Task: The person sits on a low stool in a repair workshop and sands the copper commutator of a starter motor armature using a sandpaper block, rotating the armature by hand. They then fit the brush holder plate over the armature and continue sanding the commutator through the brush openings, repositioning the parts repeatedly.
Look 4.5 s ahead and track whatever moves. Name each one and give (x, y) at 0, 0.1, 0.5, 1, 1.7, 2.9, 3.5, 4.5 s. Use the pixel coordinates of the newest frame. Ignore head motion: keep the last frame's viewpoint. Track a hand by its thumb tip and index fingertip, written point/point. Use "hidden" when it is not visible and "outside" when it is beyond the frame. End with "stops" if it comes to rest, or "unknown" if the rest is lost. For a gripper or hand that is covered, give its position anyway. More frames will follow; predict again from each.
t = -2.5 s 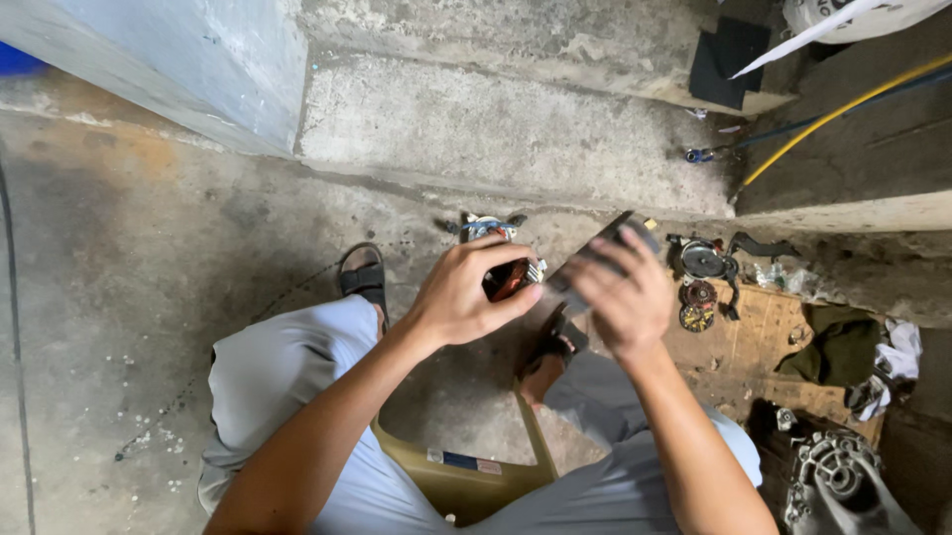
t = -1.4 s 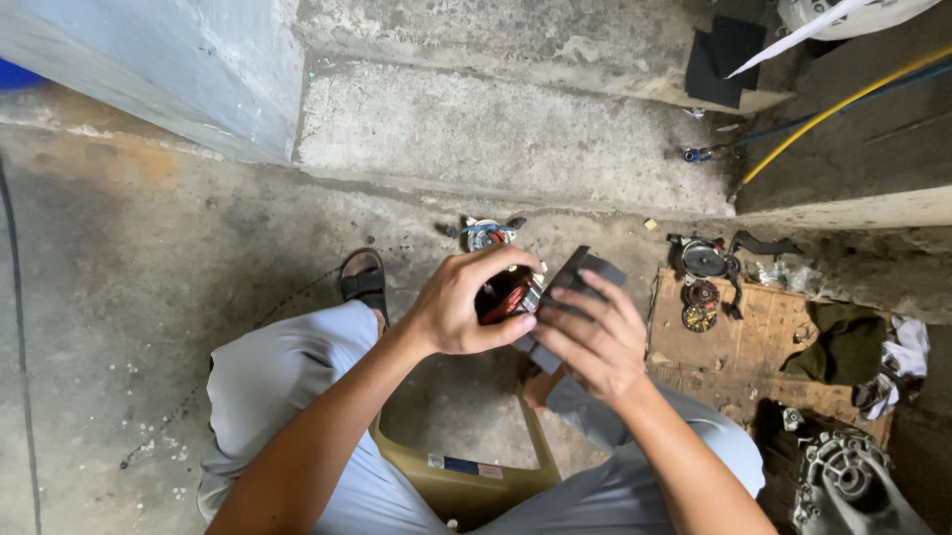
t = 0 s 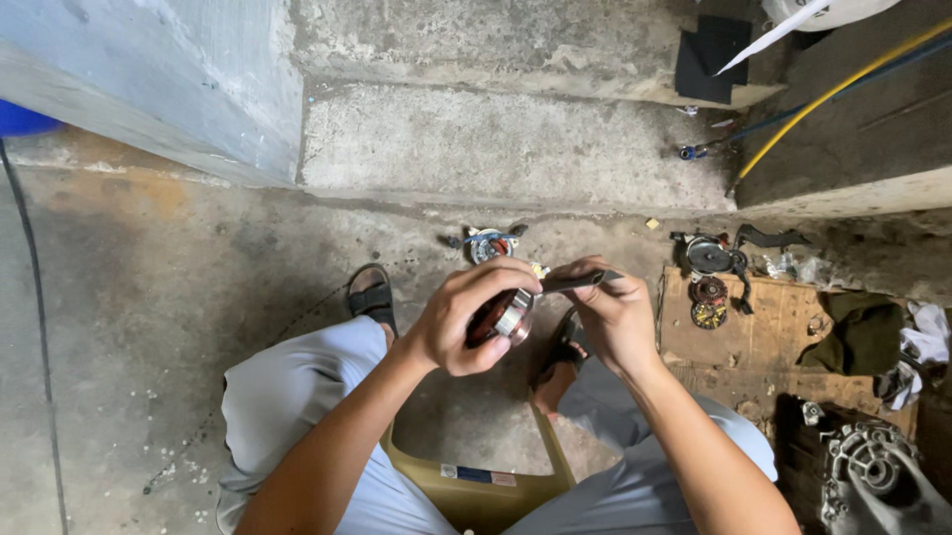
copper-wound motor armature: (501, 317) (501, 321) (504, 313) (503, 318) (501, 323) (500, 297) (514, 309) (485, 289)
folded dark sandpaper: (577, 281) (576, 282) (553, 315) (552, 315) (539, 349) (546, 279) (542, 289) (585, 259)
left hand: (505, 340)/(528, 286) (505, 349)/(527, 292) (514, 336)/(526, 282) (514, 341)/(525, 287) (513, 343)/(527, 289) (517, 296)/(521, 247) (524, 309)/(529, 255) (449, 251)/(511, 265)
right hand: (576, 286)/(572, 281) (578, 287)/(573, 282) (549, 354)/(531, 339) (545, 368)/(532, 339) (536, 395)/(531, 360) (547, 267)/(553, 265) (547, 284)/(546, 275) (579, 258)/(586, 265)

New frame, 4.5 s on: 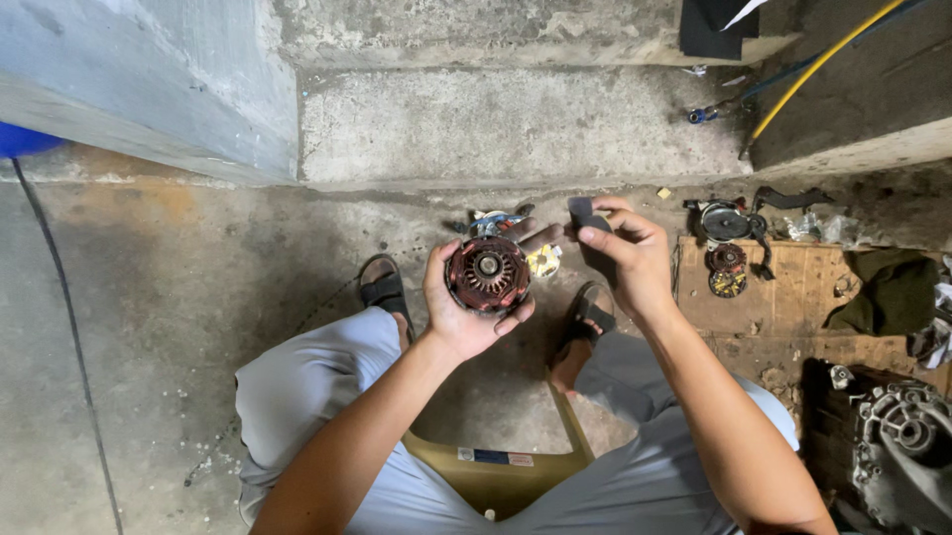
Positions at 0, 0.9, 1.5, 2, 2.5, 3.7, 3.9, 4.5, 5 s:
copper-wound motor armature: (488, 273) (472, 237) (454, 163) (447, 152) (444, 145) stops
folded dark sandpaper: (592, 235) (641, 239) (607, 283) (612, 278) (635, 266) (581, 207) (580, 192) (632, 216) (607, 232)
round black and brass brush holder plate: (541, 262) (541, 262) (541, 262) (541, 262) (541, 262) (540, 219) (519, 189) (516, 210) (514, 228)
left hand: (452, 237)/(516, 246) (497, 246)/(463, 221) (463, 181)/(457, 145) (460, 171)/(451, 130) (500, 229)/(500, 220) (542, 186)/(548, 187) (512, 176)/(497, 157) (495, 205)/(493, 178) (500, 252)/(484, 196)
right hand: (586, 235)/(594, 241) (644, 212)/(642, 202) (603, 266)/(599, 265) (607, 263)/(605, 262) (631, 246)/(630, 238) (556, 214)/(570, 184) (555, 197)/(560, 172) (581, 216)/(609, 180) (554, 247)/(585, 198)

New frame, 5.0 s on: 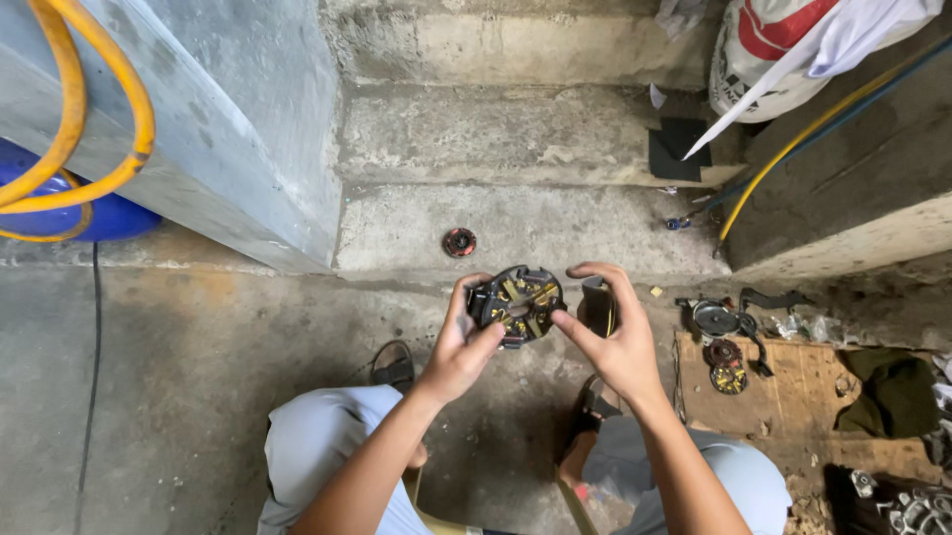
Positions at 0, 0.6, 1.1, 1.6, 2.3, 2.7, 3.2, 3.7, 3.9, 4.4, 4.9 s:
folded dark sandpaper: (598, 306) (567, 311) (550, 344) (534, 356) (549, 355) (552, 352) (556, 353) (621, 328) (616, 335) (560, 382) (574, 364)
round black and brass brush holder plate: (518, 305) (522, 311) (513, 328) (509, 338) (515, 351) (519, 350) (523, 356) (529, 364) stops
left hand: (505, 326)/(492, 278) (514, 335)/(509, 288) (514, 334)/(517, 317) (494, 321)/(504, 331) (502, 323)/(512, 338) (512, 326)/(517, 338) (516, 324)/(521, 334) (513, 323)/(517, 322) (513, 327)/(520, 324) (522, 330)/(519, 330) (516, 328)/(516, 332)
right hand: (553, 319)/(577, 276) (532, 328)/(560, 270) (524, 362)/(531, 314) (504, 380)/(524, 321) (522, 357)/(532, 323) (528, 351)/(539, 326) (531, 353)/(538, 327) (573, 326)/(582, 303) (573, 340)/(580, 315) (537, 390)/(532, 357) (538, 375)/(526, 349)

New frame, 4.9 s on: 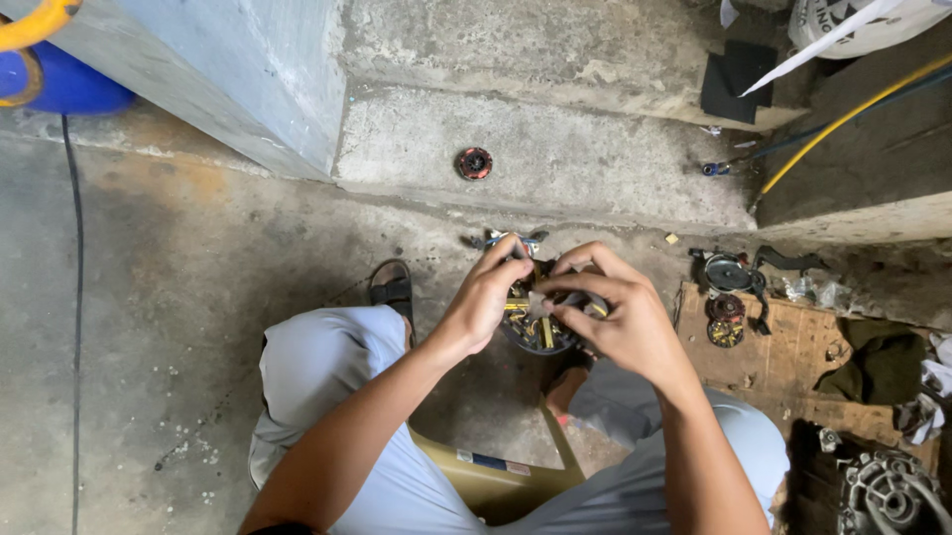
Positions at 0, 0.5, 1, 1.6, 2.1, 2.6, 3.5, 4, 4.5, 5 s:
folded dark sandpaper: (589, 309) (561, 321) (562, 316) (573, 312) (564, 308) (567, 305) (557, 303) (636, 274) (625, 277) (610, 286)
round black and brass brush holder plate: (541, 306) (540, 302) (542, 305) (541, 300) (542, 293) (542, 293) (538, 288) (551, 281) (553, 264) (545, 267)
left hand: (529, 263)/(528, 267) (537, 264)/(525, 254) (537, 269)/(526, 265) (524, 263)/(528, 253) (524, 260)/(520, 252) (524, 259)/(519, 255) (524, 260)/(516, 255) (529, 254)/(540, 238) (530, 281)/(530, 258) (526, 286)/(522, 260)
right hand: (550, 316)/(541, 288) (546, 329)/(549, 295) (546, 329)/(550, 294) (541, 315)/(547, 286) (539, 316)/(550, 280) (538, 318)/(548, 280) (533, 317)/(542, 279) (598, 262)/(599, 230) (577, 272)/(587, 232) (558, 298)/(569, 244)

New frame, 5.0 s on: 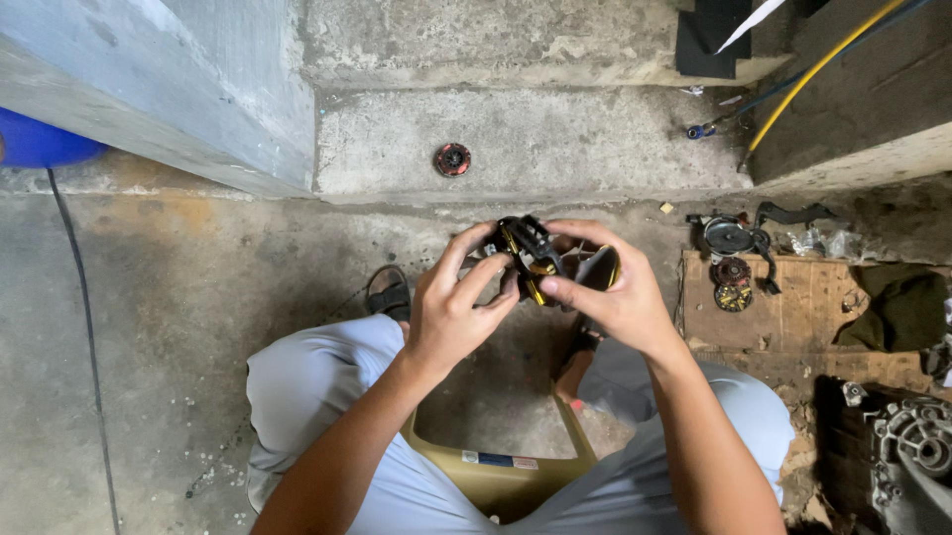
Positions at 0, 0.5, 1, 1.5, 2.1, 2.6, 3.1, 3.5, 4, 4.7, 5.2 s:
folded dark sandpaper: (597, 269) (548, 273) (570, 263) (586, 264) (573, 269) (565, 274) (577, 250) (549, 254) (556, 245) (512, 162) (552, 264)
round black and brass brush holder plate: (528, 259) (499, 250) (517, 239) (530, 238) (518, 238) (512, 242) (514, 226) (509, 215) (509, 219) (478, 166) (512, 240)
left hand: (513, 280)/(504, 254) (490, 277)/(492, 256) (498, 255)/(489, 235) (501, 261)/(487, 211) (494, 252)/(495, 235) (491, 257)/(488, 236) (475, 234)/(487, 223) (498, 242)/(490, 209) (504, 246)/(496, 211) (484, 198)/(469, 172) (491, 287)/(475, 232)
right hand: (545, 289)/(550, 232) (512, 293)/(516, 236) (535, 270)/(543, 218) (573, 238)/(571, 204) (557, 245)/(558, 206) (545, 254)/(548, 219) (541, 241)/(556, 214) (516, 254)/(525, 235) (520, 252)/(525, 240) (475, 171)/(474, 161) (520, 271)/(527, 249)

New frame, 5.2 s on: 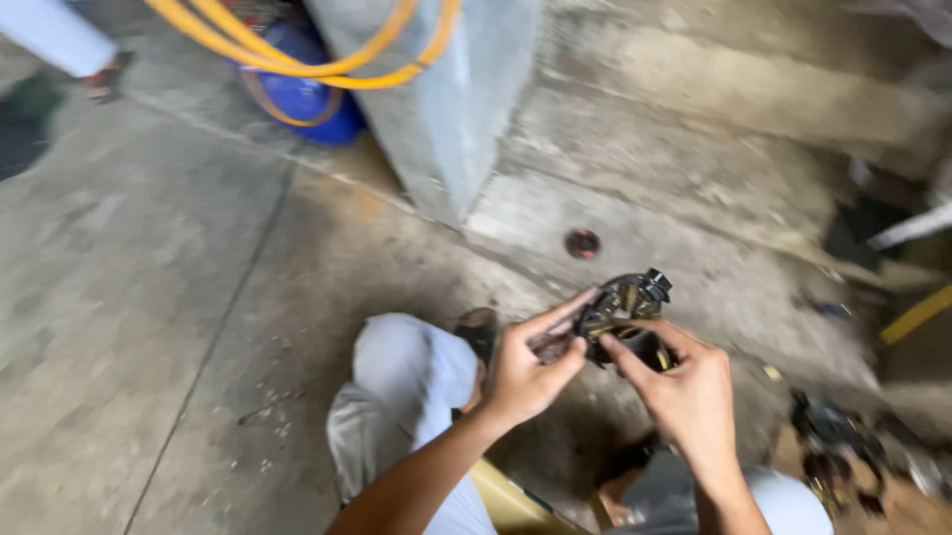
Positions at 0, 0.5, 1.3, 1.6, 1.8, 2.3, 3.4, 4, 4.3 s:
folded dark sandpaper: (644, 349) (664, 383) (653, 390) (644, 399) (652, 404) (644, 374) (629, 332) (658, 266) hidden
round black and brass brush holder plate: (617, 314) (657, 336) (642, 338) (636, 343) (642, 344) (623, 316) (606, 287) (633, 231) (612, 195)
left hand: (583, 344)/(589, 294) (601, 356)/(611, 312) (592, 361)/(598, 323) (582, 365)/(591, 328) (585, 369)/(592, 330) (579, 352)/(581, 312) (591, 333)/(574, 300) (614, 264)/(596, 239) (596, 201)/(590, 185)
right hand: (613, 342)/(625, 328) (629, 360)/(654, 345) (618, 366)/(637, 348) (616, 373)/(632, 351) (623, 363)/(644, 350) (610, 346)/(622, 332) (605, 319)/(614, 309) (643, 236)/(639, 226) (592, 215)/(596, 213)

